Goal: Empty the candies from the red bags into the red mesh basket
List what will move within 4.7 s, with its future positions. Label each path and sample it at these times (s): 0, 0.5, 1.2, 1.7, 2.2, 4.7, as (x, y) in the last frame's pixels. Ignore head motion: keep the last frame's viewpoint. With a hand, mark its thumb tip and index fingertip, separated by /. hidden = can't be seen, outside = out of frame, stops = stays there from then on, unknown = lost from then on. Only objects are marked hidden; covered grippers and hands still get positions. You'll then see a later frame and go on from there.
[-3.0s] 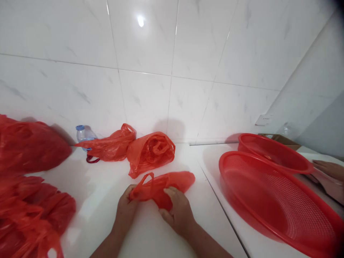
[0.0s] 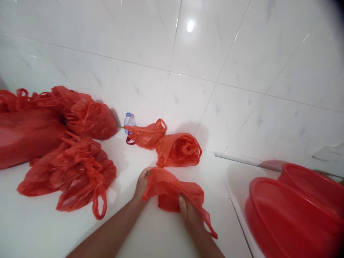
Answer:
red plastic bag: (175, 192) (178, 192) (181, 185) (183, 188) (181, 187) (192, 198)
red mesh basket: (314, 183) (314, 183) (314, 183) (314, 183) (314, 183) outside
handful of wrapped candies: hidden hidden hidden hidden outside (290, 208)
left hand: (158, 174)/(155, 171) (154, 170)/(155, 170) (170, 176)/(184, 166) (177, 178)/(190, 173) (165, 193)/(169, 200) (169, 186)/(166, 185)
right hand: (181, 200)/(177, 202) (178, 198)/(181, 191) (173, 212)/(169, 205) (182, 206)/(180, 191) (197, 189)/(199, 188) (278, 208)/(283, 210)

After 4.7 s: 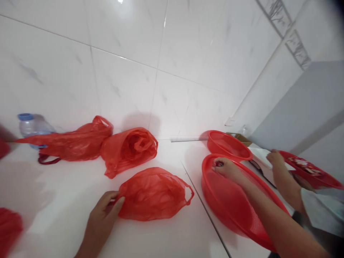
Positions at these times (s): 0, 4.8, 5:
red plastic bag: (153, 194) (154, 201) (154, 200)
red mesh basket: (242, 201) (227, 184) (227, 184)
handful of wrapped candies: (218, 165) (154, 194) (154, 194)
left hand: (123, 198)/(121, 197) (121, 202)/(115, 212) (122, 202)/(114, 212)
right hand: (212, 169)/(214, 169) (218, 172)/(217, 173) (210, 172)/(206, 169)

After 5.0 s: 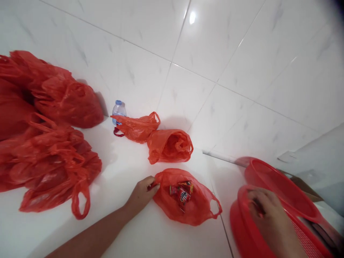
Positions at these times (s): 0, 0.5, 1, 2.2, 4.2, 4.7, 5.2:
red plastic bag: (184, 199) (180, 194) (184, 198) (180, 199) (178, 190) (178, 195) (179, 201)
handful of wrapped candies: (258, 208) (171, 182) (171, 182) hidden hidden hidden hidden
left hand: (158, 185)/(151, 190) (158, 185)/(152, 191) (159, 178)/(159, 182) (177, 189)/(179, 185) (168, 165)/(171, 164) (169, 164)/(172, 163) (184, 179)/(181, 166)
right hand: (252, 203)/(248, 198) (185, 201)/(178, 185) (210, 210)/(214, 205) (198, 191)/(196, 190) (196, 173)/(193, 171) (206, 172)/(192, 173) (186, 174)/(180, 167)

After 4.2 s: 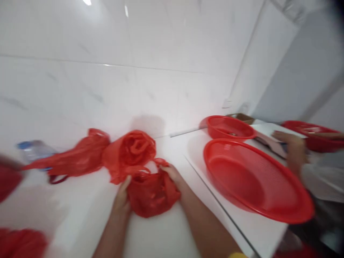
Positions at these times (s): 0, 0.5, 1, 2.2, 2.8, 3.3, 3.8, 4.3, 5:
red plastic bag: (152, 191) (151, 197) (154, 202) (154, 200) (157, 197) (158, 201) (166, 199) (102, 214) outside
left hand: (131, 176)/(134, 173) (131, 174)/(135, 171) (151, 178)/(145, 168) (142, 178)/(143, 178) (141, 184)/(145, 179) (174, 234)/(178, 237) (161, 209)/(161, 182) unknown
right hand: (160, 164)/(159, 164) (166, 158)/(154, 169) (150, 173)/(144, 169) (153, 180)/(149, 172) (161, 165)/(158, 164) (161, 167)/(158, 165) (160, 166)/(159, 166) (160, 169)/(159, 167) (159, 168)/(157, 167)

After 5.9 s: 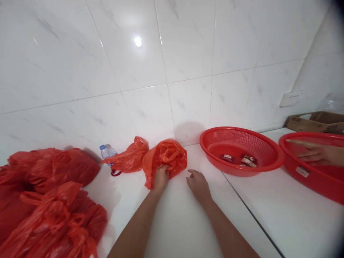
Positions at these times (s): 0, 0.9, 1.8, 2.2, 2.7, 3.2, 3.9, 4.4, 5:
red plastic bag: hidden (172, 165) (178, 196) (183, 188) (187, 188) (179, 211) (182, 204) (180, 192) (193, 205)
bundle of red plastic bags: (166, 160) (166, 162) (164, 170) (165, 164) stops
left hand: (172, 169)/(170, 166) (162, 168)/(164, 168) (167, 205)/(169, 208) (178, 222)/(186, 203) (168, 203)/(167, 211) (181, 209)/(186, 211) (170, 199)/(168, 188) (164, 180)/(163, 180) (165, 222)/(161, 227)
right hand: (189, 178)/(187, 172) (173, 186)/(173, 176) unknown

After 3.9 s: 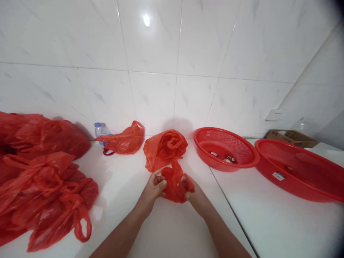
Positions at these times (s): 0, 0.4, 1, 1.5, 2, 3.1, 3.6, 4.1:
red plastic bag: (175, 183) (173, 175) (185, 185) (192, 195) (191, 207) (182, 192) (188, 189) (178, 184)
left hand: (165, 178)/(162, 171) (161, 162)/(160, 162) (161, 194)/(156, 198) (160, 187)/(162, 191) (150, 189)/(152, 191) unknown
right hand: (182, 194)/(181, 183) (189, 183)/(186, 177) (220, 166)/(223, 168) (226, 186)/(228, 190) (235, 199)/(241, 200) (203, 200)/(192, 198) (219, 191)/(217, 181) (230, 182)/(224, 174)

